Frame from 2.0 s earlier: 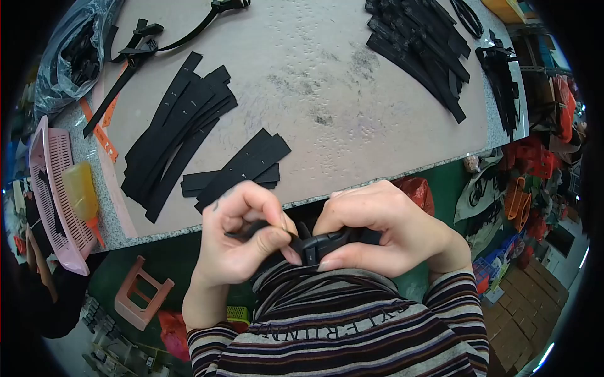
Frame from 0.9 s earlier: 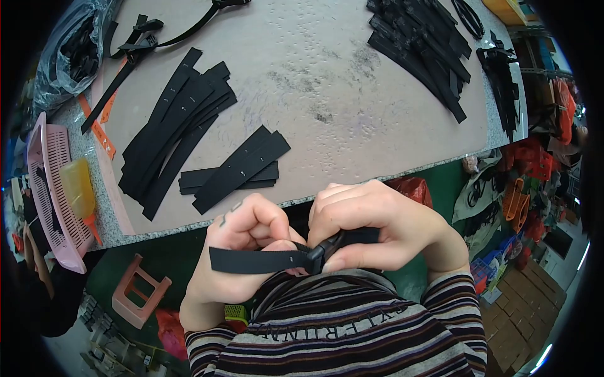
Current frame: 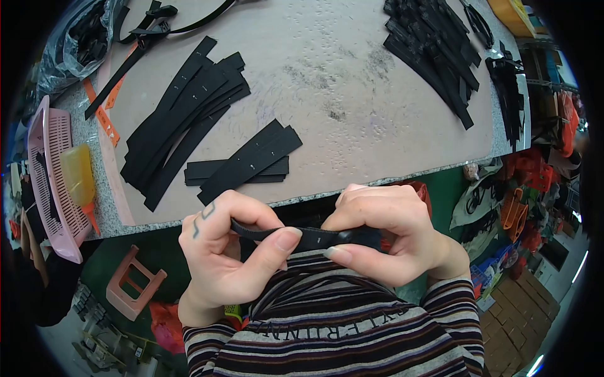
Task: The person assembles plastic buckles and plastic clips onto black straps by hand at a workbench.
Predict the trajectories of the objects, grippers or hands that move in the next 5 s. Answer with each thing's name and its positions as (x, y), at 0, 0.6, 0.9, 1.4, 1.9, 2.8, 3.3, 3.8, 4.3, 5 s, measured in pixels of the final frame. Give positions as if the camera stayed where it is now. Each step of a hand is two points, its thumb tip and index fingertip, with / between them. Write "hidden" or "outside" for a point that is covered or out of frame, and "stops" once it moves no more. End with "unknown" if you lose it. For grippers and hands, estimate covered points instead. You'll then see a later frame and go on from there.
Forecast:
black strap with buckle: (326, 238) (305, 225) (325, 204) (530, 88) (518, 93) stops
black stitched strip: (450, 97) (450, 97) (450, 97) (450, 97) (450, 97) (450, 97) (450, 97) (447, 81) (405, 117) (394, 111)
left hand: (294, 230)/(271, 231) (302, 211)/(288, 216) (325, 194)/(312, 192) (297, 199)/(300, 183) (326, 223)/(329, 211) (335, 228)/(340, 219) (342, 226)/(346, 217) (342, 226)/(345, 219) (347, 223)/(352, 218) (367, 152)/(372, 131)
right hand: (332, 257)/(328, 234) (337, 231)/(343, 224) (360, 226)/(361, 215) (532, 75)/(536, 75) unknown

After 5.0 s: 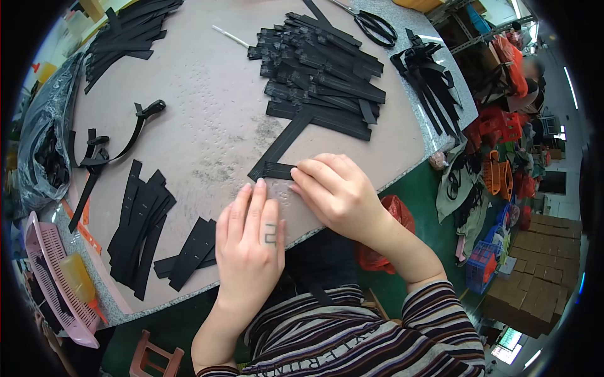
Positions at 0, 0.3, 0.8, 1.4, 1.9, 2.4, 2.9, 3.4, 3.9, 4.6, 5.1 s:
black strap with buckle: (135, 134) (135, 134) (135, 134) (135, 134) (133, 126) (169, 224) (194, 245) (212, 273) (222, 287) (238, 291) (275, 344)
black stitched strip: (293, 172) (300, 180) (309, 190) (288, 171) stops
left hand: (275, 220)/(271, 203) (261, 213)/(258, 193) (259, 216)/(256, 193) (257, 270)/(257, 257) (134, 135)/(131, 120) (150, 243)/(154, 234) (167, 261)/(170, 250) (199, 287)/(180, 268) (206, 301)/(194, 290) (188, 289)/(221, 295) (268, 353)/(258, 352)
right hand: (304, 193)/(303, 173) (311, 196)/(308, 180) (334, 163)/(334, 128) (289, 185)/(282, 172) (196, 199)/(188, 185) (177, 257)/(178, 225) (190, 243)/(189, 238) (226, 287)/(212, 269) (227, 301)/(214, 288) (235, 289)/(240, 288) (275, 352)/(257, 338)

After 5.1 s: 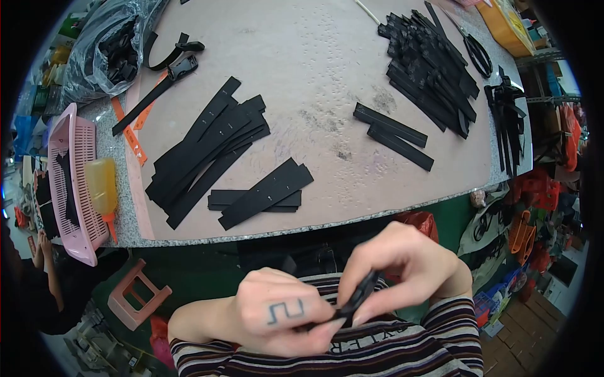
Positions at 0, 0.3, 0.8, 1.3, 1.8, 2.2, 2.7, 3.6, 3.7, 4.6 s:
black strap with buckle: (345, 312) (361, 236) (335, 179) (333, 247) (332, 252) (330, 255) (333, 258) (335, 251) (333, 251) (332, 239)
black webbing strip with marks: (267, 197) (267, 197) (287, 183) (289, 246) (293, 257) (288, 262) (292, 262) (295, 257) (294, 257) (311, 231)
left hand: (334, 320)/(327, 318) (355, 250)/(348, 244) (284, 205)/(282, 200) (287, 249)/(293, 242) (306, 264)/(311, 256) (304, 271)/(306, 264) (313, 271)/(313, 257) (310, 262)/(314, 252) (305, 265)/(307, 259) (304, 263)/(289, 251)
right hand: (358, 318)/(344, 300) (373, 220)/(349, 227) (323, 162)/(309, 177) (333, 262)/(316, 253) (332, 268)/(320, 254) (329, 279)/(321, 259) (333, 280)/(325, 262) (336, 263)/(327, 253) (335, 264)/(326, 256) (321, 253)/(323, 233)

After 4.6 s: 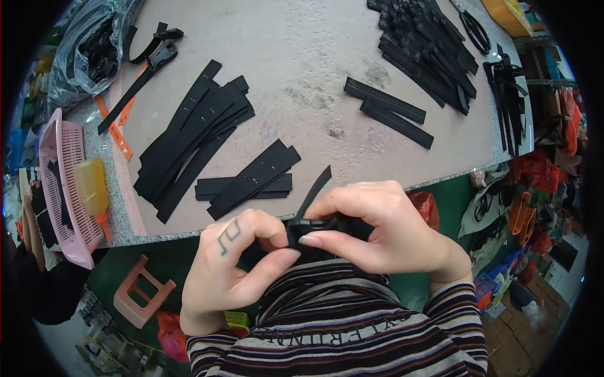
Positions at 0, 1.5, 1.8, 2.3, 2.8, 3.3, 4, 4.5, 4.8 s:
black strap with buckle: (326, 226) (327, 236) (334, 243) (328, 258) (328, 260) (333, 259) (325, 246) (555, 103) (521, 97)
black webbing strip with marks: (298, 219) (296, 211) (301, 230) (286, 282) (287, 281) (288, 265) (281, 249) hidden hidden
left hand: (296, 253)/(278, 241) (293, 239)/(280, 213) (294, 257)/(278, 210) (279, 265)/(299, 237) (290, 264)/(286, 267) (161, 262)/(281, 229) (294, 242)/(281, 245) (290, 219)/(287, 195) (299, 227)/(301, 214)
right hand: (313, 242)/(315, 219) (312, 277)/(309, 221) (327, 266)/(319, 238) (330, 284)/(312, 266) (332, 286)/(312, 267) (327, 277)/(324, 255) (321, 257)/(325, 249) (548, 89)/(550, 90) (529, 68)/(534, 71)

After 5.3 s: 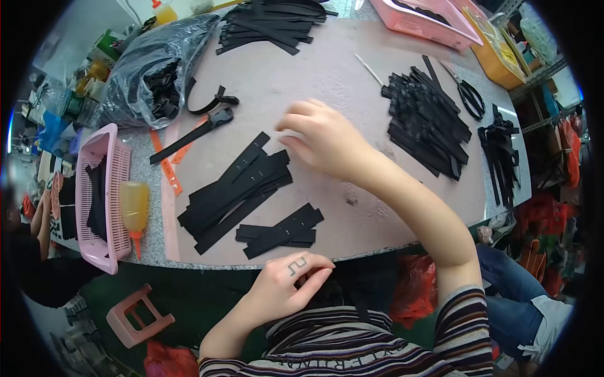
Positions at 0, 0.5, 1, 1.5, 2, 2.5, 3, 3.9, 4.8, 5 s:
black strap with buckle: (195, 133) (207, 144) (356, 208) (352, 240) (355, 247) (350, 265) (346, 272) (349, 273) (352, 263) (349, 262)
black webbing strip with marks: (286, 233) (286, 233) (286, 233) (297, 226) (290, 229) (321, 268) (321, 272) (319, 277) (333, 257) (335, 246)
left hand: (327, 272)/(329, 267) (261, 228)/(262, 222) (286, 226)/(286, 218) (301, 229)/(294, 221) (293, 227)/(287, 224) (321, 258)/(325, 260) (323, 261)/(330, 267) (326, 276)/(327, 271) (326, 279)/(321, 272) (325, 268)/(317, 260)
right hand: (286, 143)/(283, 131) (239, 130)/(237, 123) (356, 173)/(332, 173) (351, 239)/(341, 242) (358, 253)/(345, 243) (355, 267)/(341, 262) (352, 278)/(339, 267) (352, 273)/(344, 263) (343, 271)/(344, 255) (343, 266)/(344, 252)

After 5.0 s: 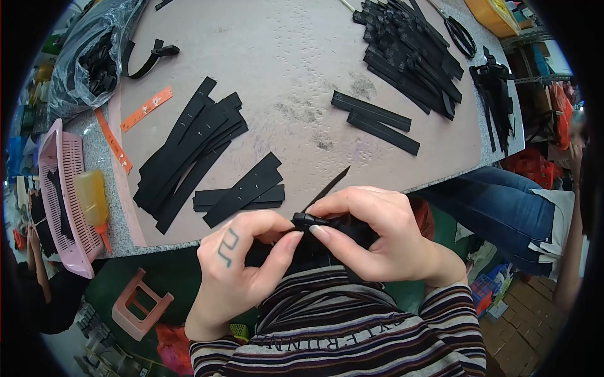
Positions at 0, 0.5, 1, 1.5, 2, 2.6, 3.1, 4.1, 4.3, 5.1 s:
black strap with buckle: (328, 224) (318, 226) (302, 225) (323, 228) (316, 228) (306, 238) (316, 231) (329, 243) (331, 249) (329, 250)
black webbing strip with marks: (307, 207) (304, 205) (298, 204) (294, 220) (301, 212) (293, 219) (298, 217) (288, 239) (286, 247) (290, 253)
left hand: (297, 238)/(284, 228) (292, 235)/(276, 224) (297, 239)/(278, 230) (303, 268)/(280, 251) (286, 239)/(275, 234) (305, 257)/(271, 236) (298, 247)/(278, 221) (276, 233)/(260, 235) (279, 245)/(259, 246) (287, 247)/(270, 246)
right hand: (321, 234)/(319, 215) (318, 235)/(312, 213) (315, 230)/(308, 209) (321, 233)/(314, 216) (315, 234)/(314, 211) (311, 241)/(306, 221) (318, 238)/(310, 217) (337, 239)/(322, 227) (333, 266)/(327, 240) (319, 259)/(317, 248)

